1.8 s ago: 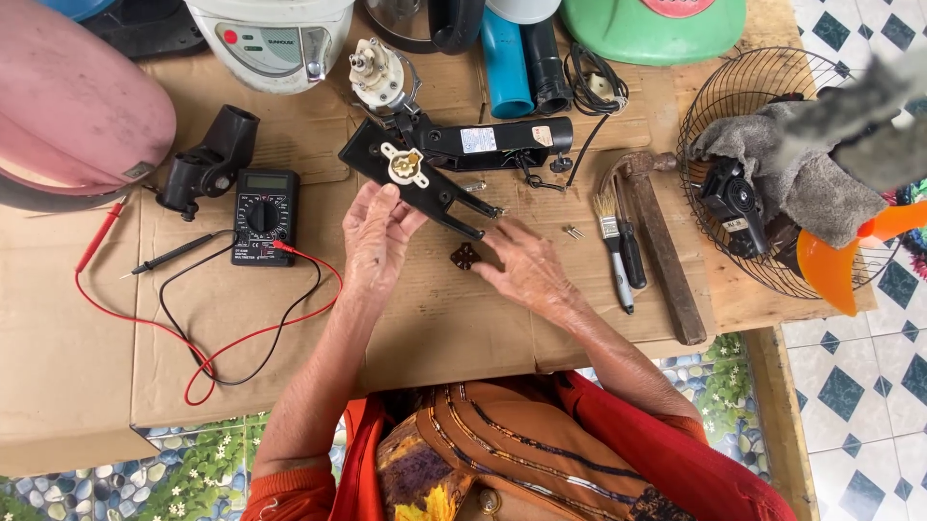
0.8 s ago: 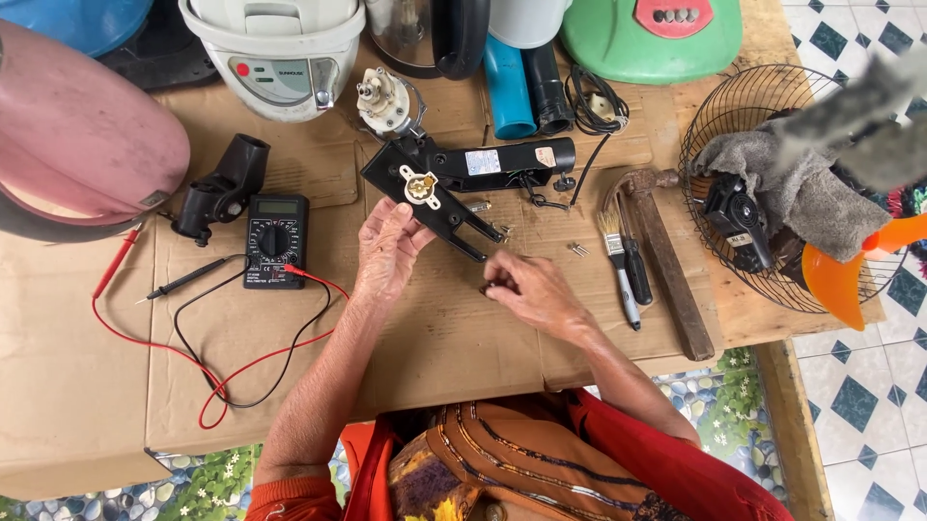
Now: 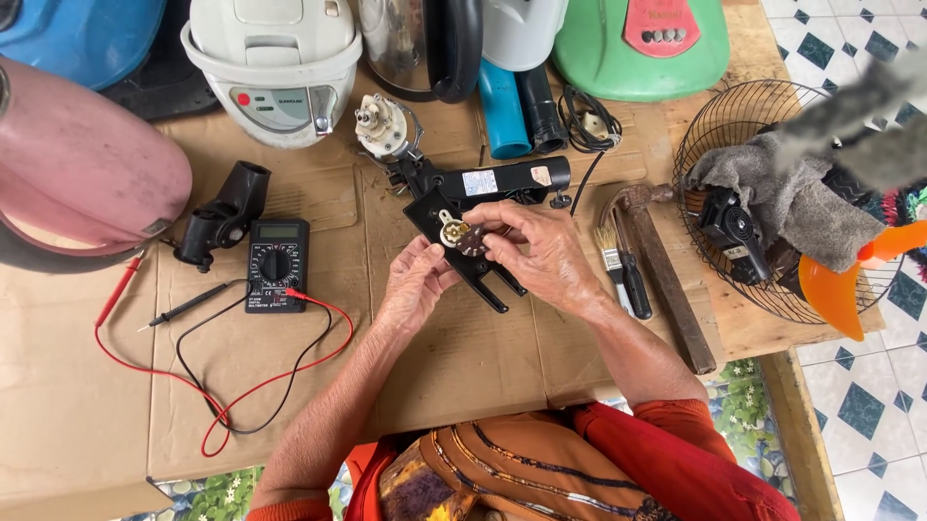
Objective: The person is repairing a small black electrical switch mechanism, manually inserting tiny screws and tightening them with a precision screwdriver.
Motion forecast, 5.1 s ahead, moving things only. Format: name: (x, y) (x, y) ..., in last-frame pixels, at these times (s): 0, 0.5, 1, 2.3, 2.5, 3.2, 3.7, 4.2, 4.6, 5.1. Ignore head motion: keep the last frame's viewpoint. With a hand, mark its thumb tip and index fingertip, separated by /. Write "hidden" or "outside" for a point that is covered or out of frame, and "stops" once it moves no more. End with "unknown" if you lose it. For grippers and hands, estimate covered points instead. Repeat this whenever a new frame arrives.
black forked plastic panel with white rotary switch: (459, 243) (461, 243) (460, 245) (474, 256) stops
left hand: (438, 245)/(439, 241) (438, 248)/(440, 243) (439, 246)/(441, 240) (455, 255)/(455, 249) (457, 256)/(456, 252) stops
right hand: (486, 239)/(469, 218) (485, 233)/(477, 209) (493, 225)/(490, 217) (473, 235)/(482, 238) (476, 234)/(486, 237) (477, 233)/(488, 238) (478, 237)/(489, 239) (475, 235)/(485, 238) (477, 233)/(484, 236) (476, 230)/(479, 228)

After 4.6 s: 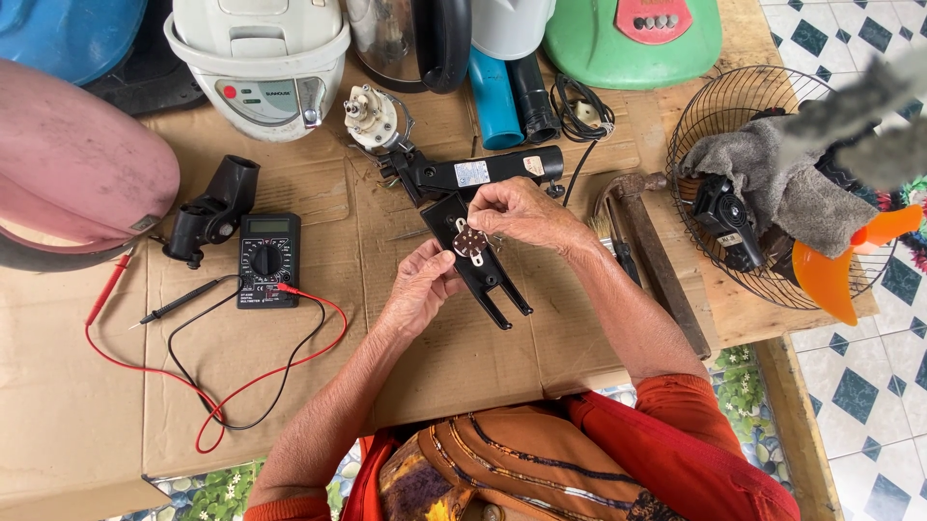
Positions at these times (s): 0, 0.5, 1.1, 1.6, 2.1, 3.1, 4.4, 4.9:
right hand: (469, 225)/(476, 228) (468, 222)/(471, 220) (475, 264)/(479, 224) (471, 266)/(466, 219) (499, 239)/(482, 212) (484, 256)/(466, 235) (475, 258)/(475, 229) (470, 261)/(476, 230)

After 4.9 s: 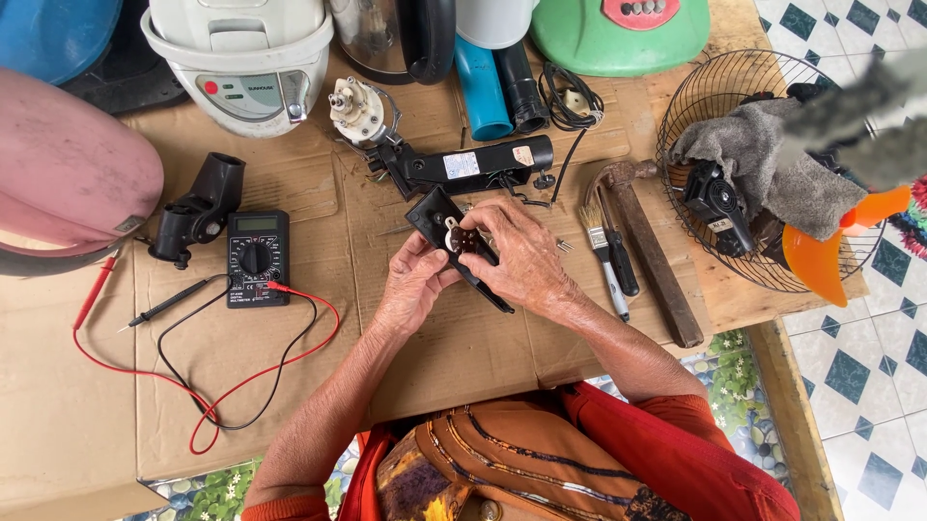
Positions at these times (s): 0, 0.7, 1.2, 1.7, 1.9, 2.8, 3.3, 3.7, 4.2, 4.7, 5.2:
black forked plastic panel with white rotary switch: (456, 245) (454, 245) (450, 245) (446, 244) (443, 242) (437, 246) stops
small brown round switch contact disc: (465, 239) (462, 242) (457, 242) (452, 243) (451, 243) (441, 252) (437, 260) (436, 259) (442, 256) stops
left hand: (444, 254)/(439, 231) (441, 257)/(436, 227) (440, 257)/(435, 229) (443, 250)/(435, 234) (443, 249)/(432, 231) (421, 241)/(425, 235) (424, 240)/(423, 241) (422, 240)/(422, 241) (424, 243)/(426, 243) (445, 253)/(432, 239) (442, 257)/(429, 242)
right hand: (462, 256)/(467, 225) (459, 255)/(462, 227) (456, 254)/(455, 226) (455, 255)/(449, 227) (452, 254)/(448, 228) (449, 260)/(441, 234) (447, 266)/(437, 241) (449, 267)/(436, 240) (453, 267)/(444, 239) (456, 265)/(444, 238) (451, 268)/(439, 244)

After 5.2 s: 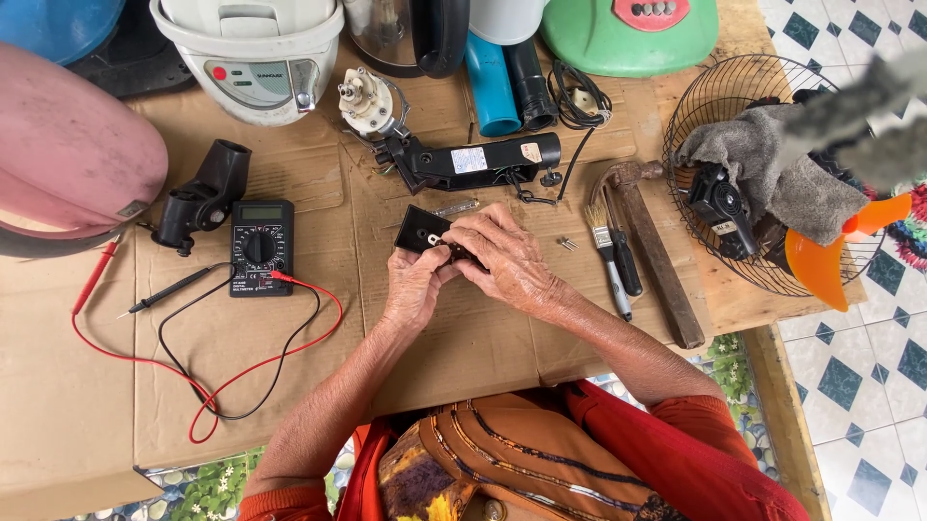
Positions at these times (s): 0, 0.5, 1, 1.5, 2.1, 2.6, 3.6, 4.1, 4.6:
right hand: (458, 262)/(447, 237) (458, 264)/(450, 221) (455, 259)/(448, 231) (456, 258)/(448, 232) (458, 254)/(453, 231) (458, 255)/(452, 231) (466, 249)/(454, 227) (456, 241)/(451, 216) (461, 236)/(458, 220)

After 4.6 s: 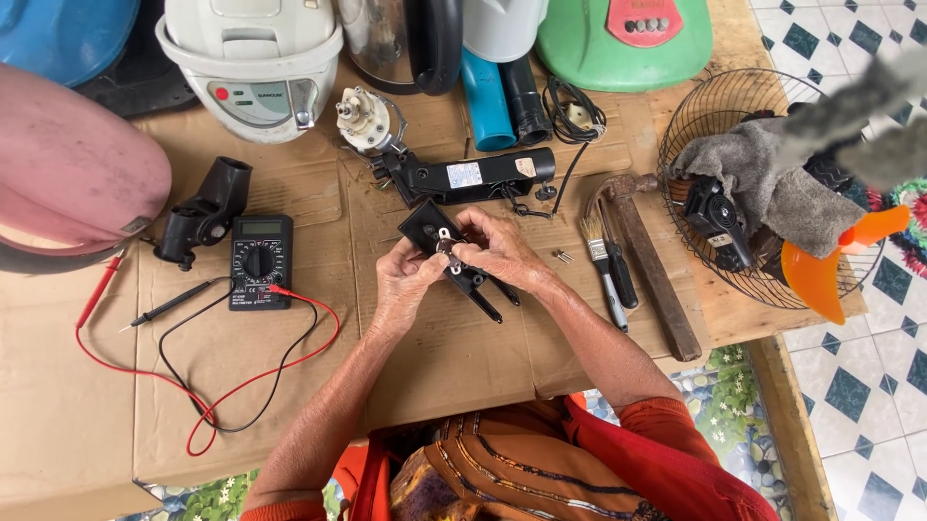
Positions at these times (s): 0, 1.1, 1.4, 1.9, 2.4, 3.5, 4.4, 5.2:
left hand: (447, 259)/(433, 235) (433, 256)/(434, 234) (435, 259)/(434, 234) (436, 262)/(432, 238) (437, 262)/(430, 239) (442, 271)/(430, 254) (452, 271)/(436, 242) (469, 264)/(443, 244)

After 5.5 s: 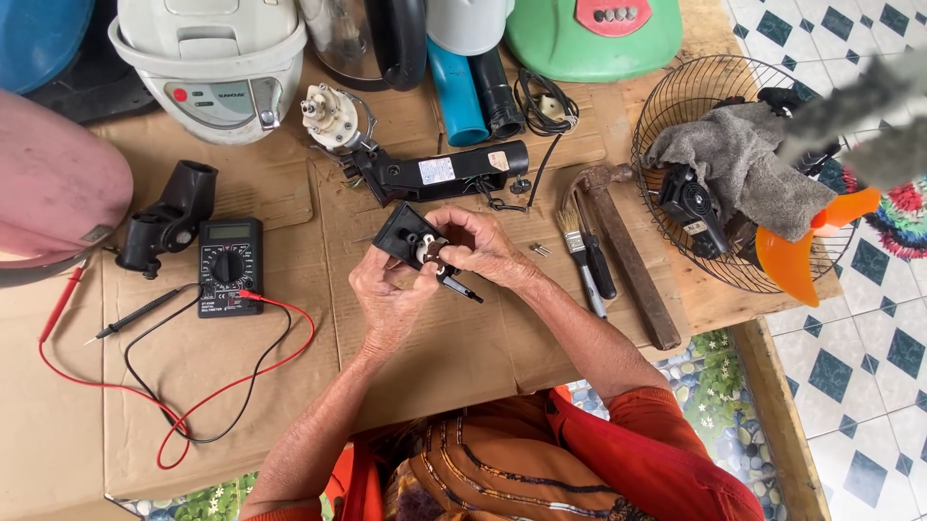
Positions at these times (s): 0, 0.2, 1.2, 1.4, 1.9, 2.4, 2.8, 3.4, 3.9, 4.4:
left hand: (438, 263)/(415, 239) (433, 264)/(410, 236) (426, 261)/(406, 235) (423, 261)/(403, 237) (416, 260)/(399, 240) (418, 257)/(400, 241) (415, 258)/(398, 240) (419, 258)/(398, 239) (414, 256)/(391, 239) (411, 252)/(387, 236)
right hand: (438, 258)/(427, 234) (438, 255)/(426, 232) (434, 249)/(435, 214) (432, 249)/(433, 228) (433, 247)/(430, 235) (430, 241)/(426, 232) (427, 241)/(427, 233) (425, 242)/(429, 235) (425, 239)/(418, 237) (417, 257)/(415, 236)

